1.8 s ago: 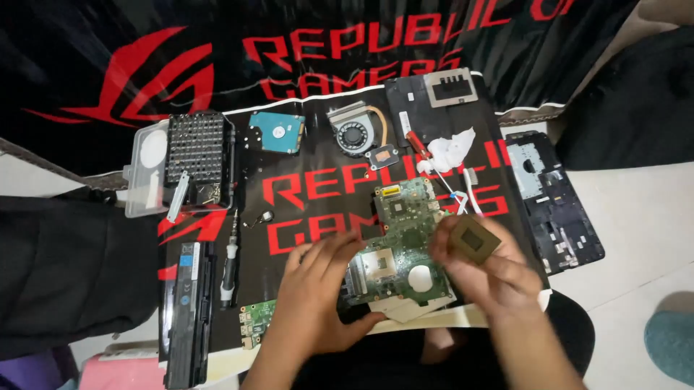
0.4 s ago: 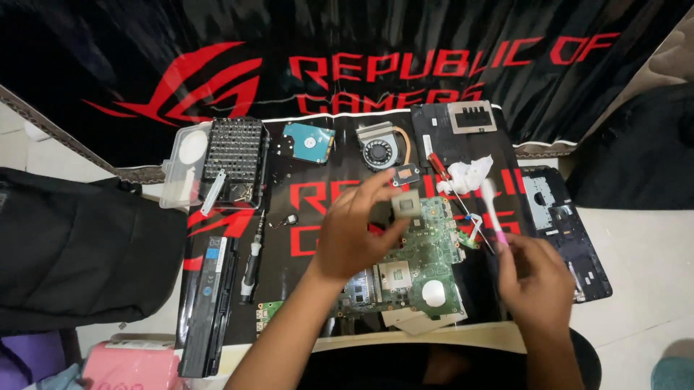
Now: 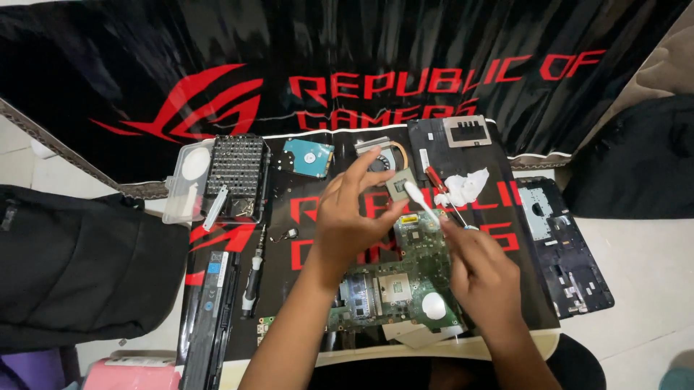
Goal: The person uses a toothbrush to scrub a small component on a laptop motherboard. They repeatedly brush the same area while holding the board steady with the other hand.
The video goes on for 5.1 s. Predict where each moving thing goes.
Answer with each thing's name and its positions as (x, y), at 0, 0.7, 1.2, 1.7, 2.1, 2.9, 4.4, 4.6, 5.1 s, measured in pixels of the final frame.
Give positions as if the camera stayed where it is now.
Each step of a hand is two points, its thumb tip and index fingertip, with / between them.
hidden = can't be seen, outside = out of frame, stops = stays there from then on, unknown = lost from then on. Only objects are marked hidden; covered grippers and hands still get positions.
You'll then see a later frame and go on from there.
square CPU chip: (400, 185) (399, 202) (399, 208) (401, 211) (398, 212) (361, 185) (401, 199) (428, 198) (421, 207)
pink and white toothbrush: (435, 219) (432, 233) (428, 232) (439, 227) (437, 228) (418, 146) (465, 220) (459, 236) (458, 229)
cooling fan with copper heat pipe: (380, 159) (380, 159) (380, 159) (380, 159) (380, 159) (379, 162) (315, 241) stops
left hand: (405, 197)/(377, 154) (408, 216)/(376, 171) (408, 220)/(372, 173) (412, 223)/(373, 170) (410, 223)/(372, 169) (366, 207)/(320, 148) (403, 218)/(388, 186) (430, 212)/(414, 163) (423, 222)/(382, 157)
right hand: (460, 243)/(444, 223) (464, 265)/(441, 237) (453, 264)/(434, 234) (457, 263)/(440, 227) (456, 270)/(434, 233) (404, 163)/(416, 165) (472, 245)/(467, 207) (478, 264)/(463, 230) (474, 257)/(461, 223)

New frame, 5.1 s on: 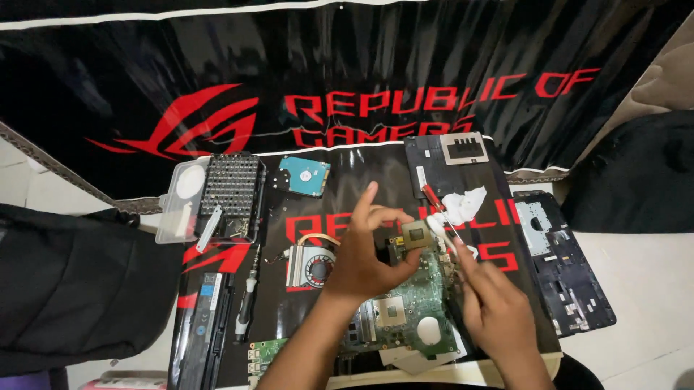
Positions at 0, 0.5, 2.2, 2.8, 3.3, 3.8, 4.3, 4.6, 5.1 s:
square CPU chip: (416, 234) (414, 237) (416, 238) (411, 235) (417, 251) (422, 238) (419, 234) (420, 234) (412, 232)
pink and white toothbrush: (455, 252) (455, 252) hidden (515, 354) (479, 250) (481, 258) (485, 253) (482, 238) (472, 247)
left hand: (418, 249)/(376, 183) (423, 252)/(362, 181) (422, 251)/(362, 178) (417, 250)/(398, 216) (420, 270)/(378, 183) (420, 268)/(379, 185) (429, 258)/(379, 189) (431, 260)/(385, 194) (418, 252)/(375, 189)
right hand: (472, 281)/(458, 247) (474, 281)/(459, 247) outside (537, 342)/(495, 339) (429, 275)/(434, 230) (423, 259)/(436, 229) (421, 255)/(436, 229) (419, 251)/(435, 234) (422, 239)/(427, 232)

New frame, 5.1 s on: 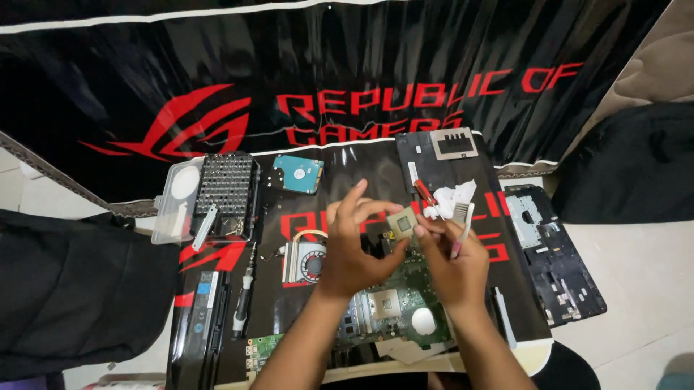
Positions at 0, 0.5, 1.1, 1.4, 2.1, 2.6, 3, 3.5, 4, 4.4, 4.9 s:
pink and white toothbrush: (462, 236) (437, 237) (442, 238) (446, 235) (428, 242) (426, 246) (431, 238) (430, 240) (433, 240) stops
left hand: (410, 242)/(366, 181) (413, 237)/(352, 176) (414, 237)/(346, 171) stops
right hand: (413, 231)/(418, 223) (440, 249)/(436, 210) (464, 268)/(444, 228) (476, 264)/(448, 225) (453, 273)/(427, 231) (444, 285)/(422, 232) (453, 276)/(434, 229) (454, 268)/(432, 235) (457, 270)/(434, 234) (460, 269)/(434, 237) (469, 273)/(440, 241)

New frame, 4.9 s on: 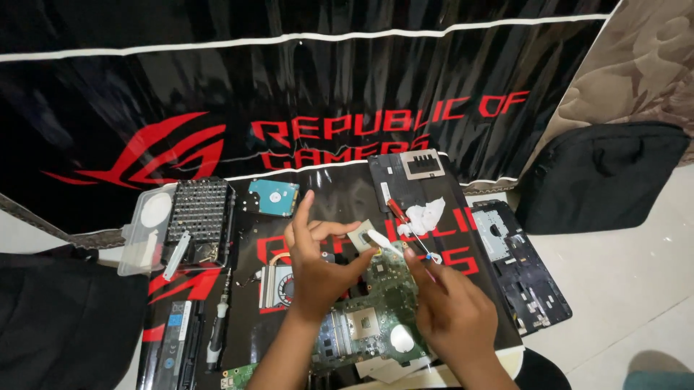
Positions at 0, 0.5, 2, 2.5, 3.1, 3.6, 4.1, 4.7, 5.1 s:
right hand: (438, 286)/(409, 256) (422, 277)/(406, 254) (433, 280)/(409, 247) (429, 281)/(405, 253) (426, 280)/(409, 248) (430, 287)/(401, 251) (428, 285)/(396, 253) (425, 283)/(401, 253) (446, 282)/(418, 248)

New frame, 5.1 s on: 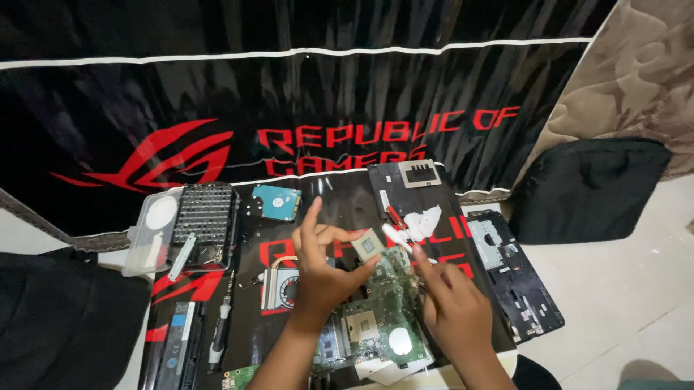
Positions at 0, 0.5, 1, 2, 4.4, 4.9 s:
right hand: (444, 285)/(418, 252) (443, 287)/(420, 251) (445, 287)/(421, 249) (440, 281)/(414, 246) (477, 331)/(451, 342) (423, 256)/(431, 270)

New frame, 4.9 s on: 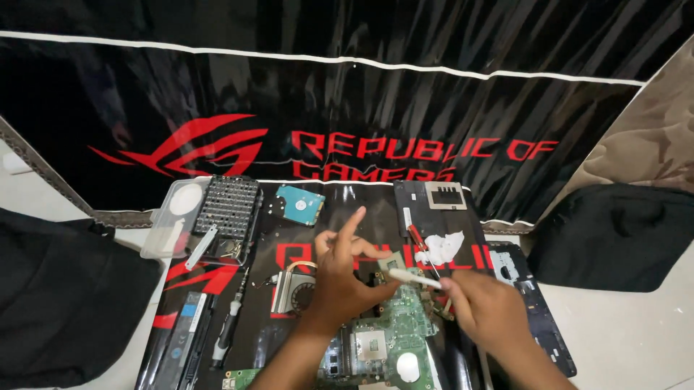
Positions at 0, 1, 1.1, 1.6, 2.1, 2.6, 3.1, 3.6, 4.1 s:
square CPU chip: (391, 265) (395, 268) (395, 267) (399, 273) (411, 268) (408, 268) (406, 269) (402, 267) (398, 266)
pink and white toothbrush: (437, 284) (447, 262) (454, 264) (433, 263) (458, 271) (454, 275) (451, 270) (453, 261) (449, 263)
left hand: (405, 280)/(365, 212) (407, 280)/(359, 211) (407, 280)/(362, 211) (406, 290)/(371, 211) (407, 285)/(372, 214) (408, 288)/(380, 219) (411, 284)/(373, 213) (402, 279)/(371, 213) (409, 288)/(395, 242)
right hand: (448, 283)/(453, 299) (455, 264)/(474, 289) (469, 268)/(478, 297) (411, 295)/(411, 260) (416, 289)/(424, 259) (409, 293)/(420, 265) (407, 294)/(416, 265) (414, 275)/(414, 264) (418, 273)/(418, 281)

